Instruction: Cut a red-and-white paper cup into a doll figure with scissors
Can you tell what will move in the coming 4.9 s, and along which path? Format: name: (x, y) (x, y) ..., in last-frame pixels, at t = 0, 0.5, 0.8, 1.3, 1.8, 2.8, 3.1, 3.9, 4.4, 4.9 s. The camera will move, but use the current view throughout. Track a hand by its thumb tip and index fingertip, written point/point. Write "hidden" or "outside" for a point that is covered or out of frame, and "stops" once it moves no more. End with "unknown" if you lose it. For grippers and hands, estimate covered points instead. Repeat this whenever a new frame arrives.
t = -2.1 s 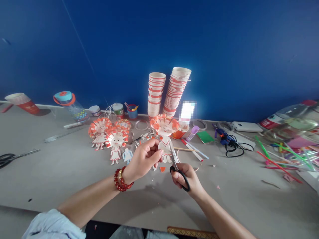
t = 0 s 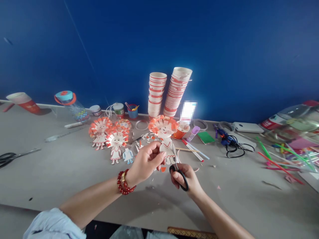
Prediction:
red-and-white paper cup doll: (164, 135) (164, 136) (164, 137) (165, 136) (168, 138) (164, 139) (163, 141) (161, 147) (159, 148) (158, 151)
left hand: (166, 152)/(164, 156) (166, 152)/(165, 157) (167, 153)/(165, 156) (167, 154)/(166, 157) (167, 155)/(166, 158) (167, 152)/(164, 158) (166, 151)/(165, 156) (136, 143)/(157, 137) (148, 138)/(159, 138) (151, 139)/(157, 135)
right hand: (173, 173)/(175, 182) (172, 171)/(177, 182) (172, 172)/(175, 181) (171, 170)/(177, 179) (172, 171)/(176, 179) (171, 172)/(177, 180) (171, 176)/(171, 179) (179, 180)/(173, 180) (181, 175)/(176, 181) (180, 174)/(174, 179)

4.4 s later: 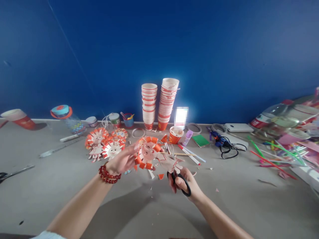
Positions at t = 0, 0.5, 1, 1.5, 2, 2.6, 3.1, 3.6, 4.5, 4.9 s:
red-and-white paper cup doll: (154, 155) (153, 158) (158, 154) (153, 147) (148, 144) (149, 142) (157, 148) (156, 149) (155, 151) (151, 149)
left hand: (141, 146)/(153, 145) (146, 146)/(151, 142) (144, 148)/(155, 151) (145, 144)/(150, 148) (145, 145)/(143, 153) (156, 154)/(151, 158) (163, 163)/(161, 168) unknown
right hand: (176, 179)/(173, 187) (175, 178)/(171, 185) (172, 172)/(171, 181) (167, 177)/(169, 181) (166, 180)/(171, 183) (164, 182)/(171, 185) (168, 183)/(169, 189) stops

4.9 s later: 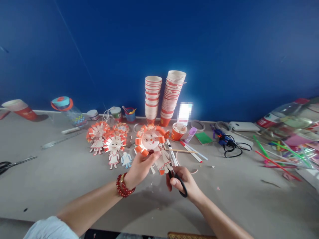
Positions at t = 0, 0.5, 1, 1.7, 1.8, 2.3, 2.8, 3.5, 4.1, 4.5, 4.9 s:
left hand: (159, 152)/(161, 154) (159, 153)/(160, 156) (159, 154)/(160, 154) (159, 153)/(157, 160) (159, 153)/(157, 160) (159, 153)/(154, 161) (160, 153)/(155, 161) (159, 153)/(151, 161) (160, 153)/(155, 160) stops
right hand: (170, 180)/(169, 184) (170, 182)/(171, 185) (170, 181)/(173, 184) (170, 180)/(177, 183) (170, 180)/(177, 183) (169, 180)/(177, 183) (169, 180)/(178, 183) (167, 181)/(178, 183) (167, 181)/(179, 182) stops

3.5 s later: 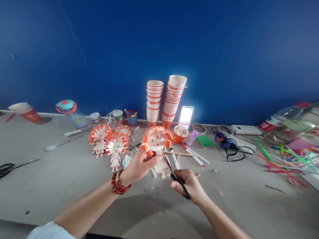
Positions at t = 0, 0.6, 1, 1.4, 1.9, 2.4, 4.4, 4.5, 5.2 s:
red-and-white paper cup doll: (158, 145) (158, 145) (159, 145) (158, 145) (157, 144) (144, 137) (155, 161) (155, 163) (144, 154)
left hand: (161, 156)/(153, 164) (162, 156)/(157, 163) (161, 156)/(157, 163) (161, 156)/(157, 162) (160, 154)/(154, 163) (151, 145)/(149, 151) (159, 171)/(159, 172) (158, 171)/(157, 174) (150, 161)/(152, 161)
right hand: (170, 184)/(181, 187) (169, 184)/(181, 186) (169, 184)/(181, 185) (168, 185)/(182, 185) (169, 186)/(176, 187) (176, 197)/(181, 194) (165, 173)/(164, 171) (165, 175)/(164, 173) (164, 175)/(165, 168)

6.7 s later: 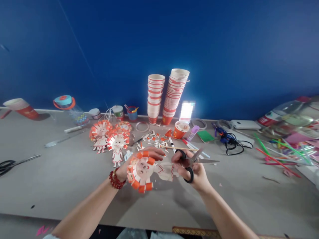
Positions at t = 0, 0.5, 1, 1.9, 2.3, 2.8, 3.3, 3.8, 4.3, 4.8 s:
red-and-white paper cup doll: (149, 171) (156, 190) (155, 165) (152, 159) (154, 162) (156, 160) (157, 165) (156, 166) (154, 172) (155, 171)
black-handled scissors: (190, 163) (177, 170) (169, 169) (163, 169) (163, 170) (167, 171) (170, 172) (168, 169) (164, 169) (164, 167)
right hand: (175, 164)/(176, 162) (169, 174)/(168, 170) (164, 179)/(168, 183) (159, 177)/(164, 185) (158, 176)/(163, 186) (162, 181)/(168, 187) (165, 180)/(171, 187) (162, 180)/(171, 179) (163, 174)/(166, 181) (159, 173)/(170, 177)

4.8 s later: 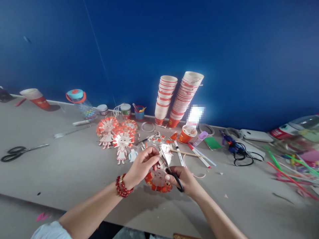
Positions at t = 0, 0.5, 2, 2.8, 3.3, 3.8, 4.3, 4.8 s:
red-and-white paper cup doll: (160, 173) (160, 174) (159, 174) (160, 177) (164, 178) (163, 175) (157, 170) (158, 165)
black-handled scissors: (169, 171) (168, 170) (168, 171) (168, 171) (171, 171) (171, 169) (176, 171) (178, 172)
right hand: (164, 176)/(174, 181) (163, 177)/(171, 182) (169, 177)/(169, 182) (167, 175)/(173, 182) (169, 177)/(177, 184) (169, 176)/(176, 181) (174, 179)/(175, 186) (176, 180)/(176, 185)

